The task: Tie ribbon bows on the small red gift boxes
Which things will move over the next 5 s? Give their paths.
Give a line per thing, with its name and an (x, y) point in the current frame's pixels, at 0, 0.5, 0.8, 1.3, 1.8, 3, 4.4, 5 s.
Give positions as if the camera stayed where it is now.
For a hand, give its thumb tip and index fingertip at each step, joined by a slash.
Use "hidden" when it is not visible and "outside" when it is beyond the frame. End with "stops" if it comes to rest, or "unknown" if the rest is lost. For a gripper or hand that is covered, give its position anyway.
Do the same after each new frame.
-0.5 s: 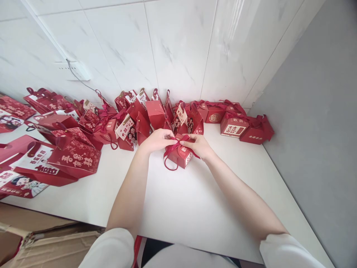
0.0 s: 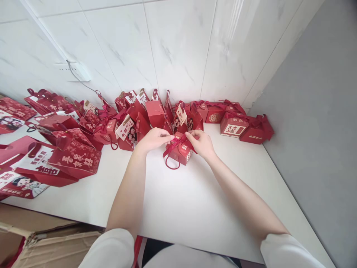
small red gift box with ribbon bow: (180, 150) (179, 149) (179, 147) (184, 120) (193, 113) (179, 133) (181, 148) (181, 162)
left hand: (176, 137)/(172, 144) (172, 138)/(167, 144) (168, 133)/(165, 136) (154, 115)/(157, 114) (178, 126)/(177, 132) (168, 152)/(167, 111) (168, 161)/(179, 135) (169, 144)/(174, 138)
right hand: (187, 133)/(189, 141) (188, 135)/(190, 140) (181, 151)/(186, 130) (187, 136)/(207, 102) (190, 129)/(223, 96) (191, 152)/(195, 106) (201, 151)/(204, 160) (196, 142)/(193, 142)

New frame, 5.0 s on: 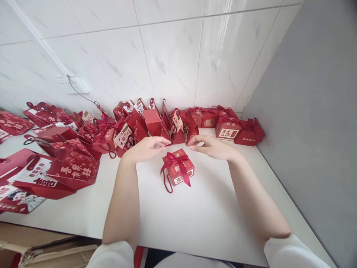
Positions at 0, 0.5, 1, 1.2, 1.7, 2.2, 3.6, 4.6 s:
left hand: (166, 150)/(172, 144) (171, 156)/(175, 156) (168, 157)/(174, 154) (168, 156)/(174, 152) (165, 157)/(173, 156) (172, 161)/(169, 161) (173, 155)/(166, 162) (174, 151)/(168, 159)
right hand: (192, 147)/(189, 148) (180, 153)/(182, 157) (180, 154)/(183, 161) (180, 154)/(186, 161) (180, 156)/(186, 160) (181, 153)/(184, 159) (181, 153)/(186, 161) (184, 150)/(188, 157)

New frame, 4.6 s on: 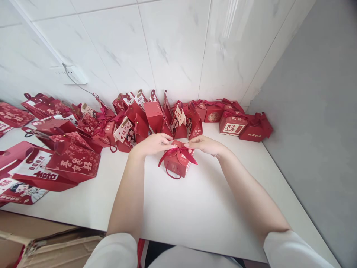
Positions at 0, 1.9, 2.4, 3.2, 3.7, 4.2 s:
left hand: (176, 146)/(169, 154) (178, 153)/(165, 154) (179, 154)/(162, 150) (175, 146)/(161, 155) (175, 153)/(159, 151) (176, 155)/(160, 151)
right hand: (186, 146)/(190, 153) (183, 148)/(188, 154) (184, 148)/(189, 152) (165, 168)/(161, 162) (184, 174)/(168, 174) (189, 186)/(188, 192)

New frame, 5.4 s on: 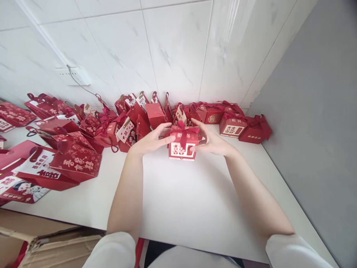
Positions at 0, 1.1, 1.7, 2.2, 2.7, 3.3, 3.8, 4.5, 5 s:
small red gift box with ribbon bow: (184, 142) (183, 124) (186, 124) (190, 131) (191, 150) (189, 150) (184, 128) (186, 128) (188, 128)
left hand: (175, 138)/(174, 124) (169, 114)/(181, 121) (168, 116)/(180, 119) (175, 124)/(181, 121) (178, 150)/(174, 133) (184, 152)/(182, 132) (183, 129)/(165, 110) (185, 125)/(167, 107) (189, 126)/(170, 109)

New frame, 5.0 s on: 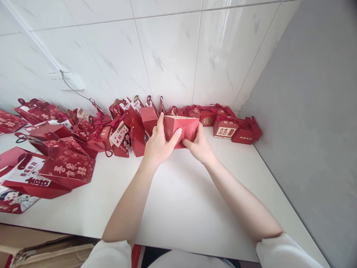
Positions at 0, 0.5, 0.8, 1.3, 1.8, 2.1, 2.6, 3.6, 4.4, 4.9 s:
small red gift box with ribbon bow: (181, 132) (176, 130) (179, 133) (177, 135) (176, 142) (174, 145) (174, 167) (182, 155) (183, 144) (181, 148)
left hand: (180, 130)/(162, 113) (169, 124)/(159, 114) (175, 129)/(161, 114) (169, 126)/(170, 120) (171, 132)/(173, 128) (169, 134)/(172, 138) (175, 152)/(173, 148) (175, 159)/(177, 166) (184, 153)/(181, 136) (183, 159)/(183, 141)
right hand: (183, 140)/(191, 119) (185, 133)/(187, 115) (183, 137)/(190, 114) (188, 135)/(186, 118) (188, 146)/(180, 147) (181, 155)/(177, 152) (182, 170)/(164, 147) (188, 139)/(197, 147) (193, 131)/(193, 134) (190, 141)/(182, 135)

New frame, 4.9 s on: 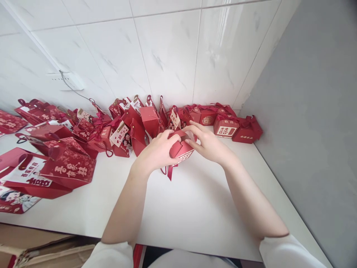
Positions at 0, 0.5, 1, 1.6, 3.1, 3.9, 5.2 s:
small red gift box with ribbon bow: (181, 147) (181, 148) (183, 143) (199, 166) (188, 158) (187, 159) (183, 154)
left hand: (183, 159)/(184, 141) (183, 158)/(183, 148) (183, 158)/(185, 142) (191, 186)/(201, 171) (185, 170)/(187, 151) (185, 174)/(188, 156) (181, 168)/(182, 144)
right hand: (190, 140)/(182, 134) (190, 144)/(186, 143) (200, 124)/(187, 117) (208, 154)/(199, 161) (190, 145)/(189, 146) (190, 145)/(193, 144) (186, 139)/(187, 140)

